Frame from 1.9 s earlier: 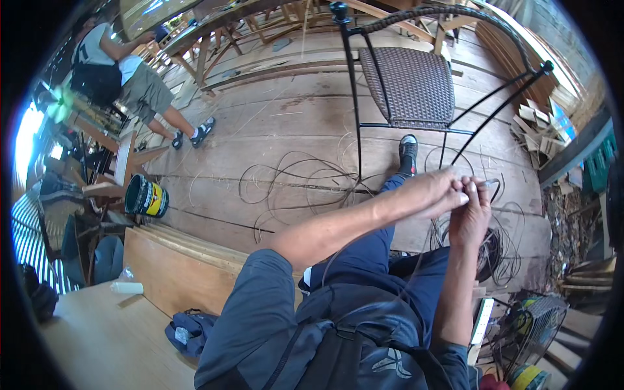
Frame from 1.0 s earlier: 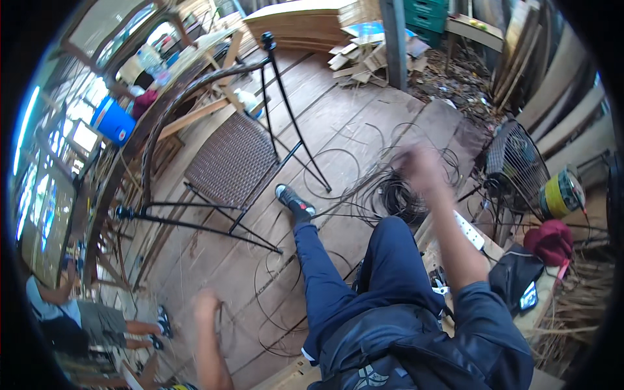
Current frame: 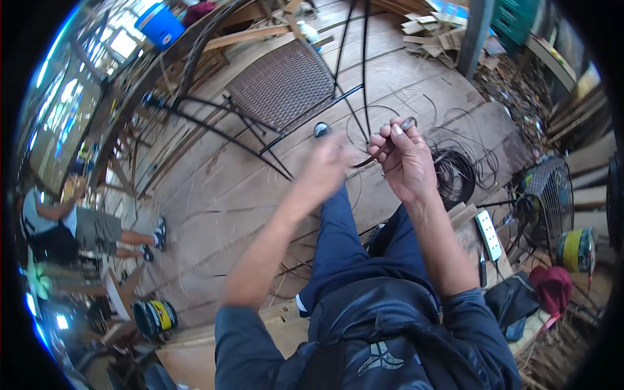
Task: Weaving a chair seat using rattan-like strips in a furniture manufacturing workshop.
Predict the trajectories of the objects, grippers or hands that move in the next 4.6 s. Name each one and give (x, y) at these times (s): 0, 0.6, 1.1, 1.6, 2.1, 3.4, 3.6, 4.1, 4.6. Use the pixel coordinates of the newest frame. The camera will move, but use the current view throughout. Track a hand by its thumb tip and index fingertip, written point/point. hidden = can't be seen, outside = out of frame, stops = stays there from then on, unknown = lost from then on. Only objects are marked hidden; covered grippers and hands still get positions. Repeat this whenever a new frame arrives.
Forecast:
long dark brown rattan strip: (369, 161) (334, 146) (383, 183) (413, 174) (377, 158) (368, 173) (383, 183) (347, 215) (321, 194)
left hand: (349, 146)/(349, 142) (153, 192)/(154, 203) (244, 158)/(236, 149) (362, 198)/(350, 203) (256, 171)/(249, 157) (300, 182)/(295, 170) (339, 208)/(336, 207) (138, 263)/(136, 266) (230, 260)/(232, 258)
right hand: (395, 127)/(396, 123) (532, 137)/(530, 134) (492, 113)/(489, 112) (477, 145)/(475, 145) (438, 133)/(436, 130) (432, 138)/(423, 138) (431, 148)/(431, 147) (476, 168)/(473, 168) (413, 135)/(410, 134)

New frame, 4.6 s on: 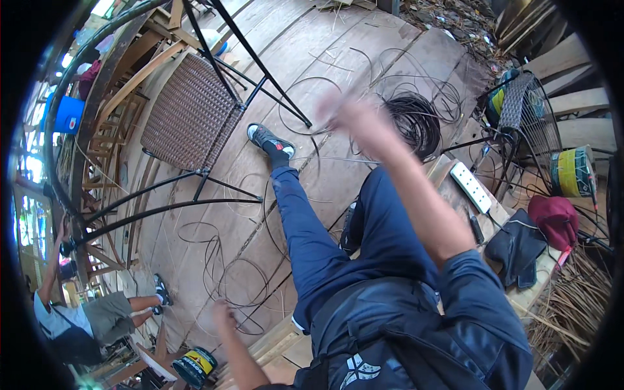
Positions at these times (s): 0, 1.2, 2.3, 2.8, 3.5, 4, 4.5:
long dark brown rattan strip: (268, 214) (305, 192) (367, 192) (334, 190) (283, 252) (300, 257) (269, 219)
left hand: (224, 303)/(224, 299) (292, 192)/(296, 186) (158, 310)/(160, 310) (132, 320)/(131, 309) (247, 276)/(247, 274) (204, 333)/(204, 333) (215, 266)/(217, 262)
right hand: (337, 115)/(335, 111) (321, 194)/(322, 189) (426, 99)/(427, 97) unknown

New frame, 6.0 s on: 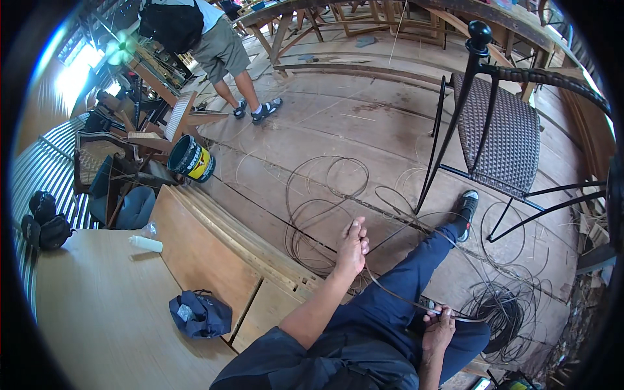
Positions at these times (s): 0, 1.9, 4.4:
long dark brown rattan strip: (395, 295) (406, 294) (438, 268)
left hand: (357, 222)/(363, 220) (339, 214)/(337, 213) (392, 229)/(392, 232)
right hand: (451, 309)/(445, 307) (507, 285)/(509, 278) (514, 280)/(521, 271)

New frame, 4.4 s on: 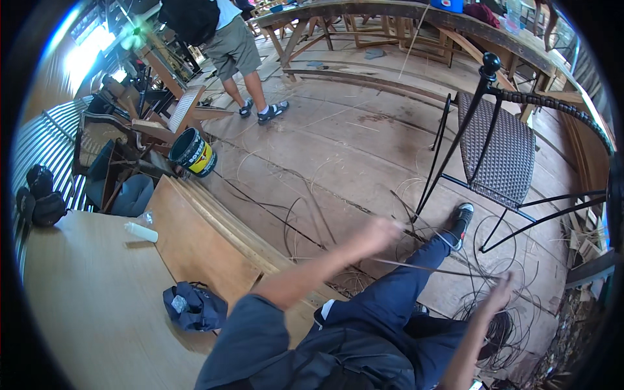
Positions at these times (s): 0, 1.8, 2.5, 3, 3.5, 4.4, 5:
long dark brown rattan strip: (434, 270) (439, 238) (459, 269) (353, 295) (395, 282) (453, 254) (425, 281)
left hand: (393, 231)/(393, 234) (389, 229)/(390, 233) (428, 245)/(425, 252) (180, 145)/(186, 152) (280, 186)/(277, 180) (235, 159)/(236, 166) (420, 277)/(416, 285)
right hand: (504, 285)/(511, 277) (475, 269)/(488, 263) (499, 287)/(495, 284) unknown

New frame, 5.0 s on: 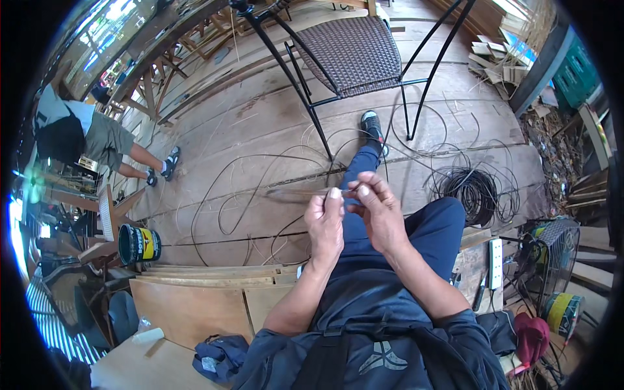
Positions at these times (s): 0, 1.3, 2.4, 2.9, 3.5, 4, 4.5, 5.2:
long dark brown rattan strip: (343, 191) (341, 221) (304, 140) (346, 246) (356, 173) (336, 278) (330, 261) (319, 192)
left hand: (334, 191)/(338, 201) (229, 200)/(239, 206) (96, 297)/(89, 292) (259, 188)/(266, 191) (300, 183)/(302, 190) (97, 308)/(105, 309) (134, 272)/(137, 277) (297, 191)/(303, 192)
right hand: (363, 189)/(358, 177) (422, 145)/(428, 130) unknown

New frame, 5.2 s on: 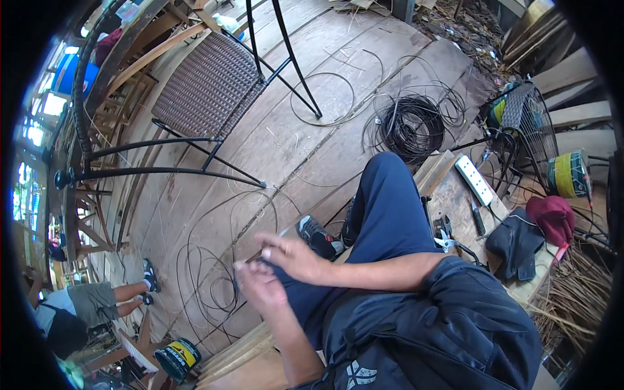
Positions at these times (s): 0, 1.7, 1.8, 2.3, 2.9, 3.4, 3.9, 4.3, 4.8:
long dark brown rattan strip: (255, 255) (258, 253) (301, 216) (304, 219) (276, 246) (227, 251) (322, 218) (345, 230) (366, 186)
left hand: (237, 268)/(244, 262) (187, 329)/(194, 332) (230, 284)/(242, 283) (282, 226)/(295, 223) (297, 234)/(302, 238) (154, 295)/(161, 290) (144, 346)/(173, 351) (129, 372)/(147, 375) (107, 379)/(110, 381)
right hand: (268, 252)/(259, 234) (411, 105)/(406, 104) (358, 144)/(353, 141) (299, 249)/(294, 216) (379, 143)/(381, 142) (436, 91)/(437, 95) (399, 120)/(396, 117) (405, 155)/(406, 155) (453, 80)/(450, 74)

